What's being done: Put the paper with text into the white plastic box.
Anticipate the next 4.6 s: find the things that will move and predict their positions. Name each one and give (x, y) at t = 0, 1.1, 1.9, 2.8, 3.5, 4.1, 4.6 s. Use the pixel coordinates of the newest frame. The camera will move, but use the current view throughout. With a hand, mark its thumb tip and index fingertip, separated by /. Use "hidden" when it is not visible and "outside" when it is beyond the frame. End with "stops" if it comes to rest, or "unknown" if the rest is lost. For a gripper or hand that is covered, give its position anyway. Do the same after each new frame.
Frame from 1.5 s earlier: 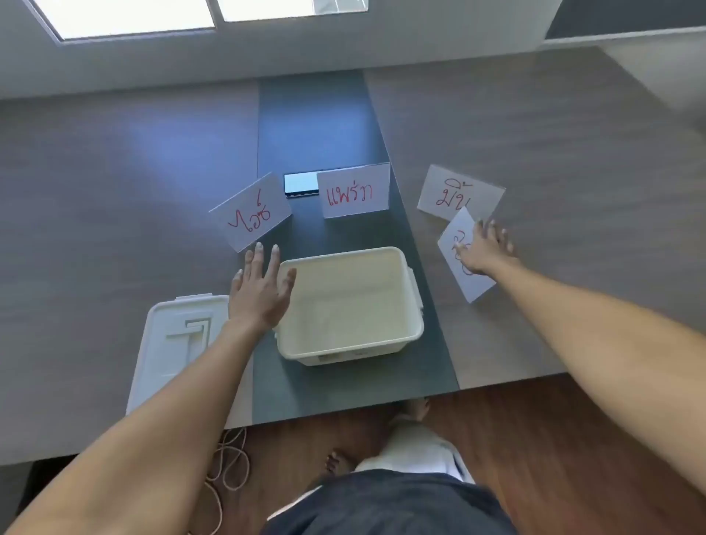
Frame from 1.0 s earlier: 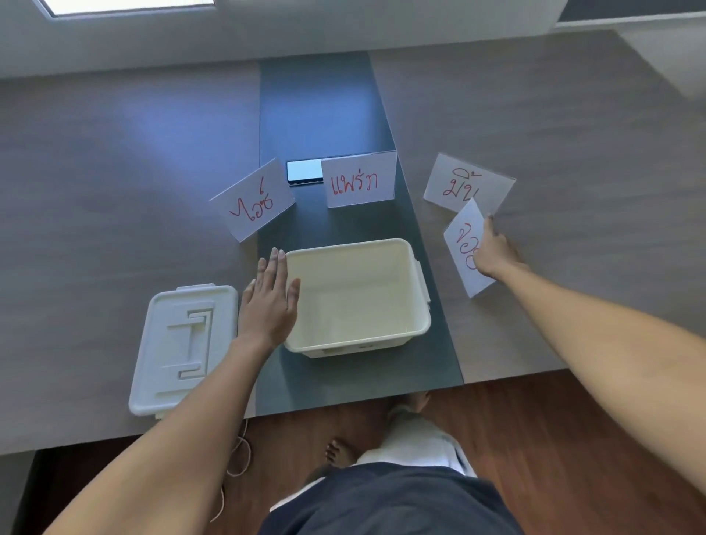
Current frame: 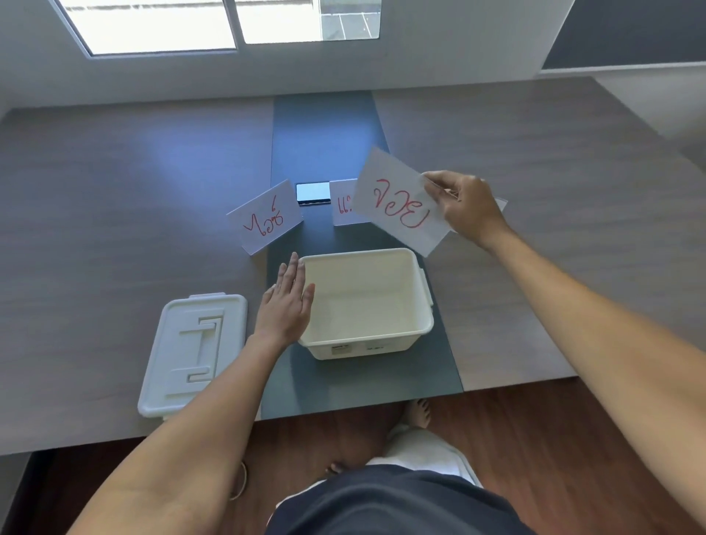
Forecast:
white paper card with red text จอย: (402, 203) (352, 334) (362, 337) (362, 337) (362, 337) hidden hidden
white paper card with red text มิ้น: (464, 206) (464, 206) (464, 206) (457, 214) (383, 199) (368, 304) (363, 330)
right hand: (427, 183)/(417, 181) (383, 324)/(368, 327) (442, 207)/(446, 195) (477, 209)/(474, 207) (404, 180)/(404, 179) (385, 284)/(380, 280) (391, 309)/(372, 314)

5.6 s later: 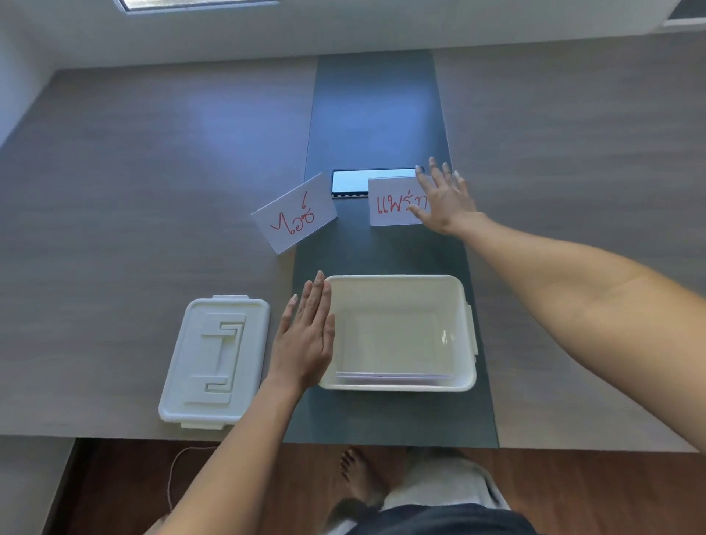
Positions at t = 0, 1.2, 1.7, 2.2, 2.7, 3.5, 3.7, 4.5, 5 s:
white paper card with red text แพรวา: (404, 201) (414, 196) (391, 249) (398, 330) (386, 367) stops
right hand: (411, 207)/(421, 169) (459, 184)/(449, 178) (445, 221)/(436, 216) (442, 308)/(430, 299) (431, 352)/(410, 346) (384, 250)/(385, 226) (379, 234)/(381, 211) (309, 204)/(300, 177) (333, 188)/(324, 194)

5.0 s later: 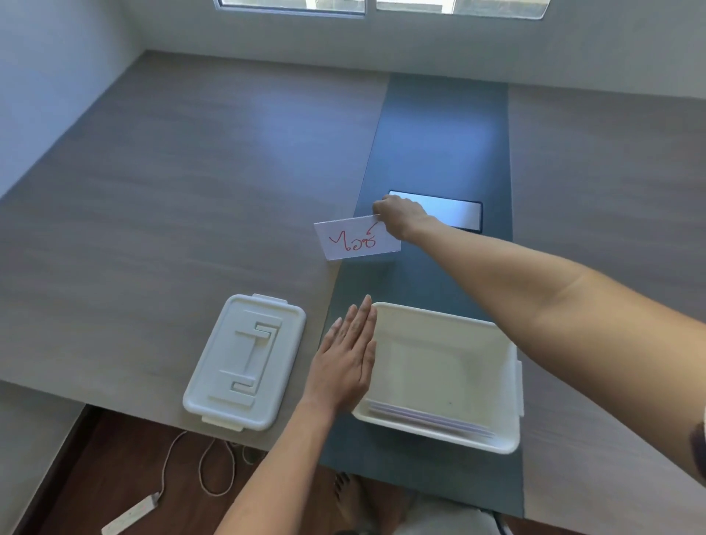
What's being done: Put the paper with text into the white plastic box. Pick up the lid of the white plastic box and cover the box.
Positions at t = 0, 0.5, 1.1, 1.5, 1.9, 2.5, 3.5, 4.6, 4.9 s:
white paper card with red text ไอซ์: (359, 237) (408, 229) (462, 292) (455, 364) (429, 403) (430, 410) stops
white plastic lid with handle: (246, 361) (246, 361) (246, 361) (246, 361) (246, 361) (246, 361) (246, 361) (232, 361) (243, 329)
left hand: (368, 342)/(370, 308) (372, 346)/(375, 309) (373, 347)/(376, 309) (371, 343)/(375, 308) (371, 343)/(374, 308) (385, 352)/(375, 309) (214, 393)/(178, 374) (192, 410)/(189, 401) (189, 371)/(155, 366)
right hand: (397, 212)/(385, 216) (449, 213)/(438, 215) (522, 283)/(511, 280) (506, 358)/(493, 351) (477, 404)/(459, 394) (456, 356)/(457, 325) (286, 313)/(289, 284) (251, 311)/(283, 322) (280, 283)/(299, 289)

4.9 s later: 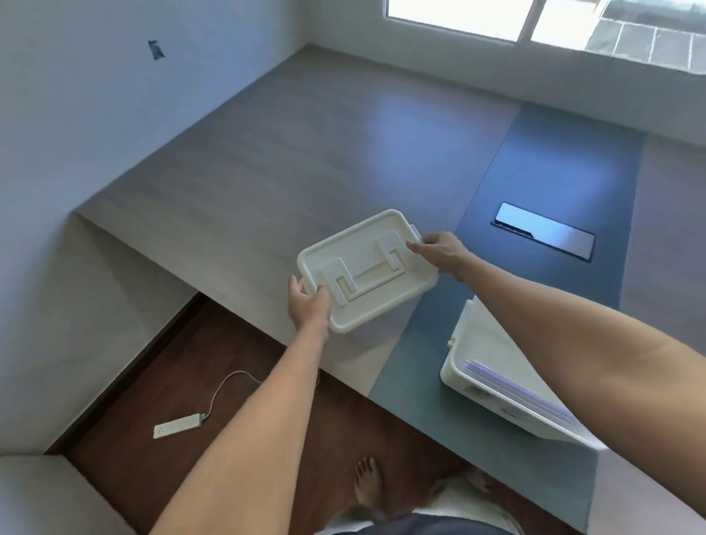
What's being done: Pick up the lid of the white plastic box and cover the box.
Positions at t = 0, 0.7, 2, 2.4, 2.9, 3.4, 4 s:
white plastic lid with handle: (367, 270) (527, 280) (543, 360) (541, 361) (535, 351) (535, 348) (539, 339)
left hand: (322, 287)/(291, 277) (458, 263)/(440, 237) (474, 316)/(468, 297) (480, 318)/(472, 301) (473, 310)/(469, 320) (472, 306)/(465, 303) (474, 305)/(464, 294)
right hand: (407, 242)/(416, 254) (599, 273)/(606, 289) (623, 380)/(624, 402) (620, 379)/(616, 399) (606, 370)/(603, 378) (617, 372)/(608, 371) (618, 374)/(614, 368)

